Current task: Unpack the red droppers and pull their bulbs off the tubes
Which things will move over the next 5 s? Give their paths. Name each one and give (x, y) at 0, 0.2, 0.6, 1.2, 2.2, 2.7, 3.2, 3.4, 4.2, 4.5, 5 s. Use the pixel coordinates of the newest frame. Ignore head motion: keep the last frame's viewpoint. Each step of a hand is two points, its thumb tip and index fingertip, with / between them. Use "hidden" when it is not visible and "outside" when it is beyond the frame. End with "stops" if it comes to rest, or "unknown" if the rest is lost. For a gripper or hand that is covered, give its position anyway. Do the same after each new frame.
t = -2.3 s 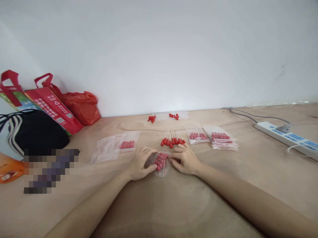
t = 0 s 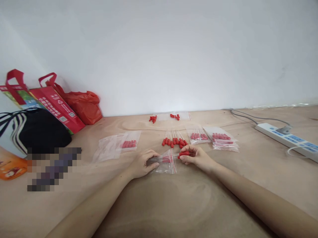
bunch of red-bulb droppers: (179, 155) (188, 149) (194, 134) (188, 137) (184, 139) (184, 139) (184, 139) hidden hidden hidden hidden
bunch of red-bulb droppers: (164, 159) (164, 159) (164, 159) (164, 159) (167, 160) (173, 162) (194, 144) (189, 137) (186, 138) (186, 137) (188, 139)
left hand: (158, 164)/(161, 158) (158, 164)/(160, 158) (158, 164)/(160, 159) (158, 164)/(160, 158) (161, 167)/(164, 157) (162, 173)/(167, 157) (161, 173)/(167, 159) (165, 151)/(167, 152) (163, 138)/(161, 138) (164, 139)/(162, 139) (161, 139)/(159, 138)
right hand: (181, 159)/(183, 153) (190, 149)/(191, 147) (194, 135)/(194, 134) (185, 138)/(187, 137) (170, 167)/(172, 160) (175, 165)/(177, 163) (201, 145)/(203, 143) (192, 141)/(193, 138) (185, 140)/(186, 138) (189, 140)/(186, 138) (189, 139)/(187, 138)

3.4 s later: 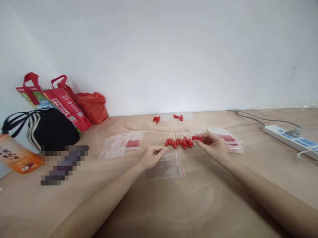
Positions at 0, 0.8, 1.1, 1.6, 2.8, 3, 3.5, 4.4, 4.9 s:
clear zip bag: (164, 167) (164, 167) (164, 167) (164, 167) (140, 146) (116, 145) (113, 147) stops
clear zip bag: (134, 140) (134, 140) (134, 140) (134, 140) (134, 140) (134, 140) (135, 140) (157, 163) (165, 164)
left hand: (168, 150)/(170, 152) (167, 138)/(165, 138) (167, 139)/(165, 139) (165, 139)/(162, 138) (133, 142)/(131, 142) (108, 143)/(104, 143) (132, 150)/(132, 150) (170, 159)/(169, 164) (170, 164)/(170, 161)
right hand: (196, 141)/(196, 139) (188, 140)/(190, 138) (192, 140)/(190, 138) (192, 139)/(190, 139) (182, 168)/(178, 165) (182, 167)/(178, 165) (182, 167)/(179, 165) (183, 166)/(179, 165) (181, 170)/(178, 168)

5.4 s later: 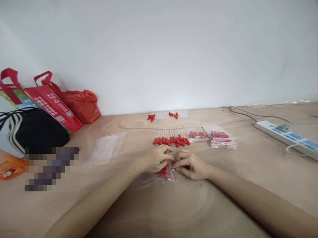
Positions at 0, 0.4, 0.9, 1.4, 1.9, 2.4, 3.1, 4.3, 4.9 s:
clear zip bag: (157, 174) (156, 173) (156, 173) (156, 178) (158, 177) (158, 177) (159, 176) (163, 171) (163, 170)
left hand: (167, 160)/(174, 163) (165, 164)/(169, 165) (165, 163)/(169, 164) (170, 164)/(170, 167) (170, 161)/(172, 167) (172, 164)/(173, 169) (173, 165)/(171, 172) (160, 177)/(167, 161) (159, 175)/(166, 161)
right hand: (178, 170)/(172, 170) (178, 169)/(176, 170) (169, 174)/(173, 175) (172, 169)/(174, 172) (177, 171)/(175, 173) (178, 168)/(179, 172) (176, 167)/(178, 175) (177, 165)/(171, 154) (177, 176)/(170, 147)

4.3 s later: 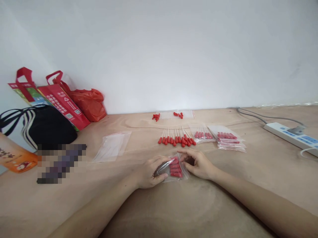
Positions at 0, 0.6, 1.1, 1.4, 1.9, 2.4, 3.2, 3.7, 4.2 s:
bunch of red-bulb droppers: (173, 170) (173, 168) (173, 169) (176, 166) (177, 163) (180, 162) (189, 142) (161, 149) hidden
left hand: (166, 176)/(173, 160) (165, 174)/(172, 160) (165, 171)/(171, 161) (165, 170)/(171, 162) (165, 170)/(170, 162) (164, 168)/(169, 162) (168, 153)/(170, 153) (165, 143)/(164, 145) unknown
right hand: (183, 164)/(176, 153) (183, 176)/(176, 147) (178, 178)/(170, 160) (183, 173)/(172, 159) (187, 169)/(175, 158) (183, 169)/(181, 163) (195, 147)/(195, 145) (177, 161)/(170, 159) (190, 159)/(187, 159)

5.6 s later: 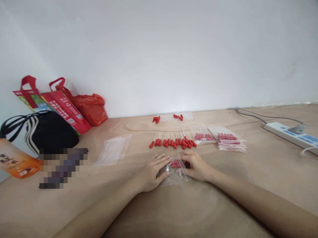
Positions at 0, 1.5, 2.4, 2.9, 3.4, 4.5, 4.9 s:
clear zip bag: (172, 171) (168, 172) (167, 177) (134, 170) (103, 163) (107, 163) (107, 163)
clear zip bag: (203, 136) (203, 136) (203, 136) (205, 136) (207, 132) (173, 169) (171, 168)
bunch of red-bulb droppers: (174, 165) (175, 137) stops
left hand: (169, 173)/(172, 160) (183, 186)/(192, 174) (168, 164)/(165, 160) unknown
right hand: (178, 172)/(177, 164) (176, 140)/(172, 140) (188, 183)/(178, 173) (207, 143)/(202, 139) (210, 131)/(209, 132) (190, 158)/(190, 161) (188, 170)/(187, 168)

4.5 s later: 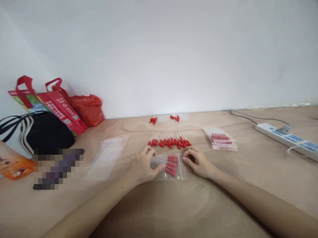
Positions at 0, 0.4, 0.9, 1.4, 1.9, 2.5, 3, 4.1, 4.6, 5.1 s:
left hand: (163, 166)/(158, 159) (179, 172)/(180, 157) (177, 169)/(182, 161) (175, 165)/(180, 167) (176, 164)/(178, 166) (176, 164)/(178, 166) (179, 168)/(179, 169) (176, 162)/(179, 168) stops
right hand: (185, 158)/(185, 160) (183, 169)/(182, 167) (185, 169)/(183, 171) (184, 167)/(183, 170) (183, 168)/(181, 170) (184, 169)/(183, 173) (185, 168)/(182, 172) (184, 167)/(183, 168) (182, 164)/(182, 167) (180, 169)/(181, 171)

